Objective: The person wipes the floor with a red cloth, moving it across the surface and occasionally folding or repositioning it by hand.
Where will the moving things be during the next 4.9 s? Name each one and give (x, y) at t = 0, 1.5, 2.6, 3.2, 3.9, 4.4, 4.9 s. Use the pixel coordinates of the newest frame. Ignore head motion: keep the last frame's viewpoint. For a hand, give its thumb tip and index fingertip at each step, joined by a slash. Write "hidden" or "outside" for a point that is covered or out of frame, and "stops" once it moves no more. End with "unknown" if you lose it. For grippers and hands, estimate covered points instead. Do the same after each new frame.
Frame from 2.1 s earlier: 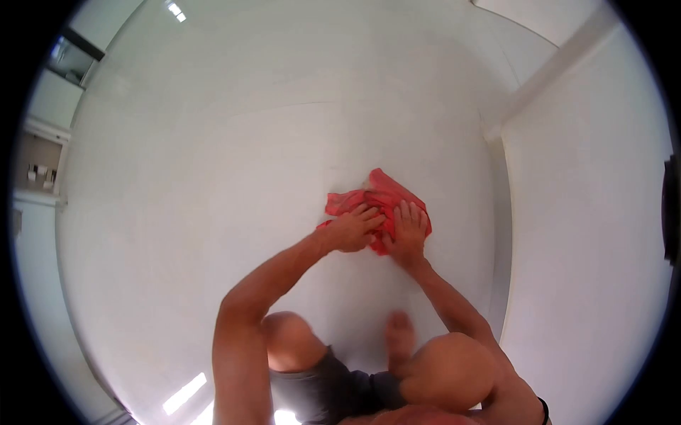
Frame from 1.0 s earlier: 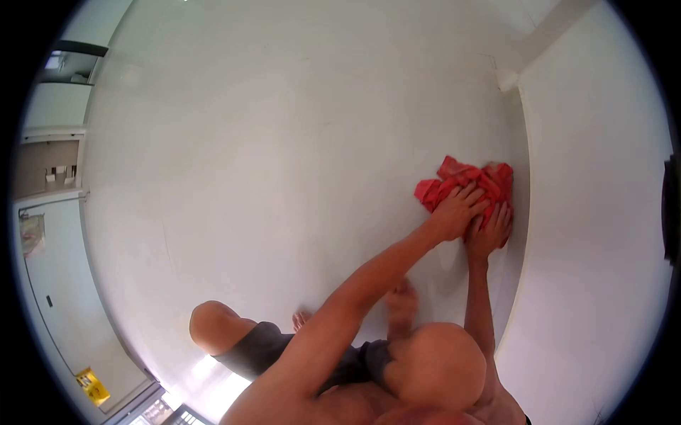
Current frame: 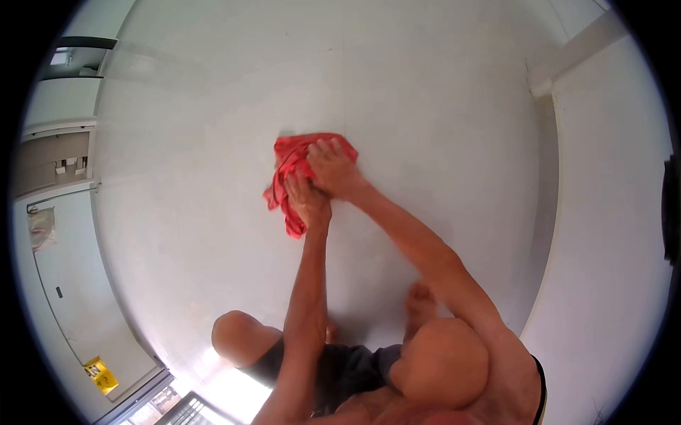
red cloth: (303, 173) (465, 199) (461, 187) (285, 159) (313, 132) (378, 187) (268, 215)
left hand: (314, 181)/(301, 168) (459, 219)/(467, 209) (454, 221)/(469, 210) (288, 191)/(283, 174) (327, 159)/(320, 140) (370, 213)/(373, 197) (271, 234)/(262, 223)
right hand: (314, 174)/(312, 154) (469, 219)/(490, 207) (467, 214)/(487, 200) (289, 180)/(293, 152) (330, 149)/(331, 128) (381, 201)/(399, 187) (270, 229)/(268, 209)

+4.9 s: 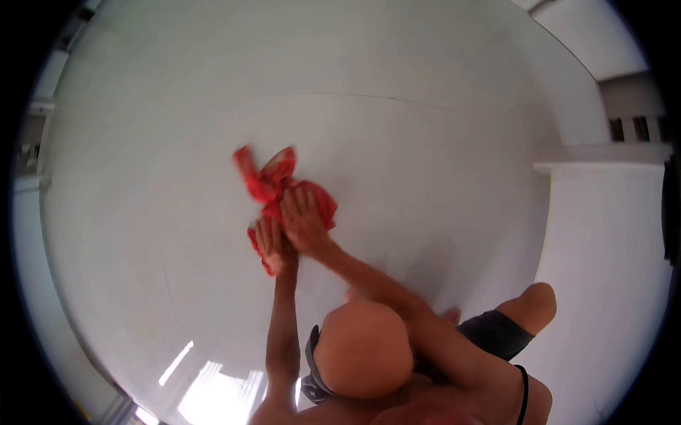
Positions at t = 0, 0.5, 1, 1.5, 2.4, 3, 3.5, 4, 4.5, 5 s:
red cloth: (283, 204) (310, 212) (327, 223) (369, 213) (404, 315) (413, 335) (438, 328) (460, 347) (503, 351) (554, 336)
left hand: (283, 228)/(275, 214) (313, 229)/(303, 202) (319, 244)/(326, 222) (368, 231)/(371, 209) (391, 329)/(392, 322) (401, 344)/(408, 334) (418, 346)/(431, 332) (442, 356)/(457, 343) (482, 372)/(504, 353) (549, 348)/(565, 335)
right hand: (288, 220)/(287, 196) (331, 225)/(329, 200) (342, 238)/(353, 213) (388, 224)/(400, 203) (410, 320)/(417, 302) (428, 338)/(441, 322) (444, 335)/(461, 316) (465, 360)/(474, 341) (498, 368)/(522, 346) (554, 345)/(569, 333)

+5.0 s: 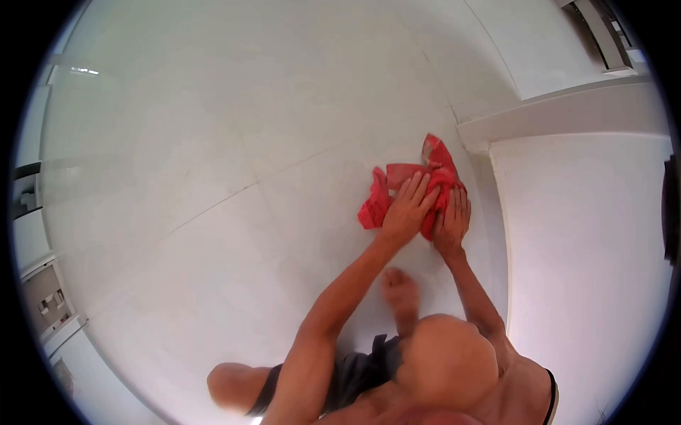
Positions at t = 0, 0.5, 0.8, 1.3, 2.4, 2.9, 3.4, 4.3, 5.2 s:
red cloth: (418, 189) (379, 131) (284, 194) (339, 157) (255, 237) (250, 241) (257, 245) (263, 247) (285, 234)
left hand: (420, 206)/(433, 185) (379, 147)/(381, 124) (289, 209)/(273, 194) (343, 172)/(335, 150) (261, 243)/(241, 241) (262, 246)/(241, 235) (256, 247)/(240, 237) (270, 214)/(259, 212) (255, 202)/(262, 211)
right hand: (439, 207)/(450, 185) (397, 138)/(403, 116) (292, 196)/(287, 174) (361, 160)/(361, 138) (262, 239)/(248, 221) (268, 232)/(257, 214) (284, 205)/(291, 185) (274, 193)/(276, 189) (254, 189)/(253, 184)

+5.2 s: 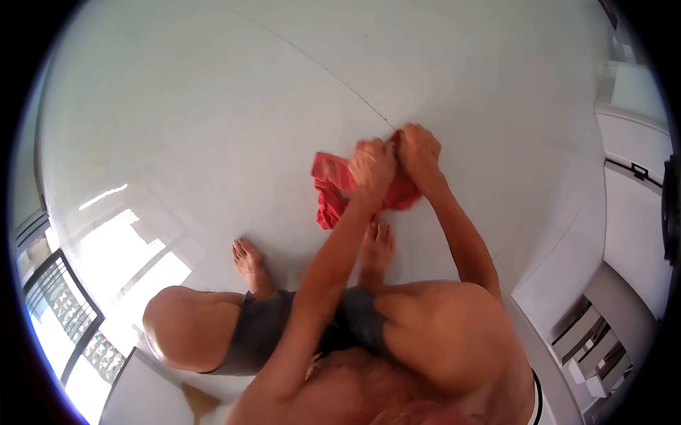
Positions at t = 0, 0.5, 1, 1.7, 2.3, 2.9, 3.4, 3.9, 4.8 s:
red cloth: (367, 181) (371, 180) (372, 177) (368, 184) (366, 185) (365, 186) (363, 188) (364, 188) (388, 177)
left hand: (390, 140)/(380, 148) (388, 138)/(380, 150) (389, 135)/(383, 146) (373, 160)/(363, 168) (374, 163)/(363, 173) (374, 163)/(362, 175) (374, 164)/(364, 174) (375, 165)/(364, 175) (370, 194)/(365, 171)
right hand: (397, 130)/(402, 128) (395, 126)/(397, 125) (398, 123)/(401, 126) (405, 123)/(405, 124) (395, 119)/(399, 124) (397, 122)/(405, 129) (396, 123)/(406, 130) (396, 121)/(406, 130) (382, 182)/(392, 166)

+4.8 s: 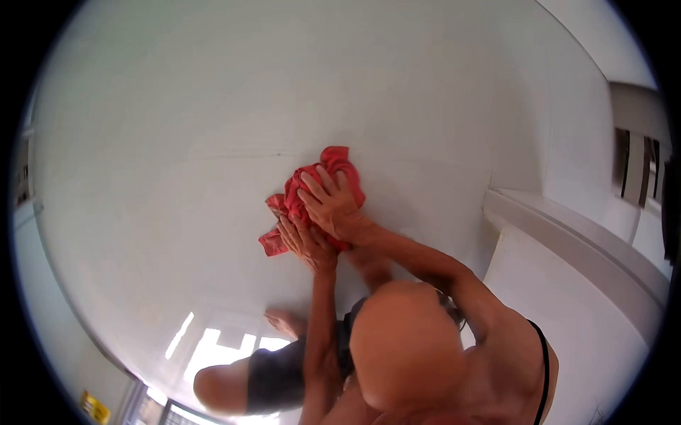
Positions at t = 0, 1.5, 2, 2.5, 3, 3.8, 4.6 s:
red cloth: (314, 200) (346, 143) (309, 158) (246, 183) (358, 128) (273, 151) (249, 152)
left hand: (313, 223)/(294, 210) (341, 177)/(330, 155) (313, 181)/(298, 163) (260, 186)/(243, 175) (379, 171)/(374, 141) (247, 221)/(239, 183) (280, 172)/(270, 153)
right hand: (311, 209)/(306, 192) (336, 124)/(343, 105) (304, 140)/(312, 121) (239, 171)/(235, 151) (379, 120)/(392, 110) (276, 172)/(282, 135) (285, 165)/(272, 133)

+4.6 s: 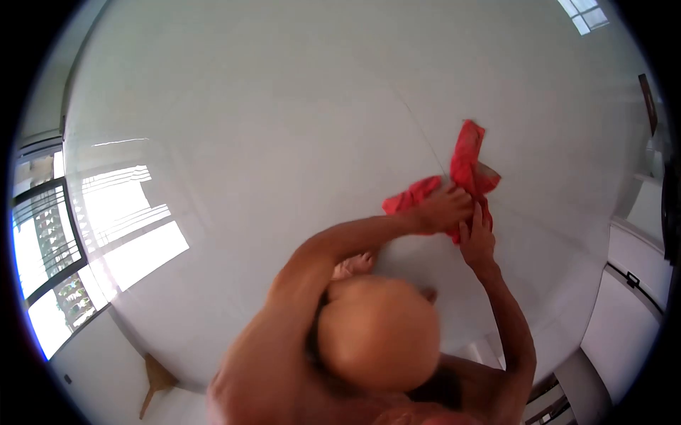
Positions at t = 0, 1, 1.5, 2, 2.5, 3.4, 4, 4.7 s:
red cloth: (455, 187) (398, 123) (483, 173) (393, 72) (475, 153) (335, 43) (186, 2) (349, 6)
left hand: (456, 222)/(470, 211) (411, 152)/(418, 127) (486, 196)/(496, 185) (385, 77)/(392, 60) (483, 176)/(498, 165) (326, 13)/(318, 13) outside outside
right hand: (462, 223)/(478, 201) (432, 160)/(449, 145) (495, 183)/(502, 182) (396, 107)/(410, 93) (498, 221)/(507, 221) (500, 233)/(510, 231) (502, 227)/(514, 227) (505, 226)/(517, 226)

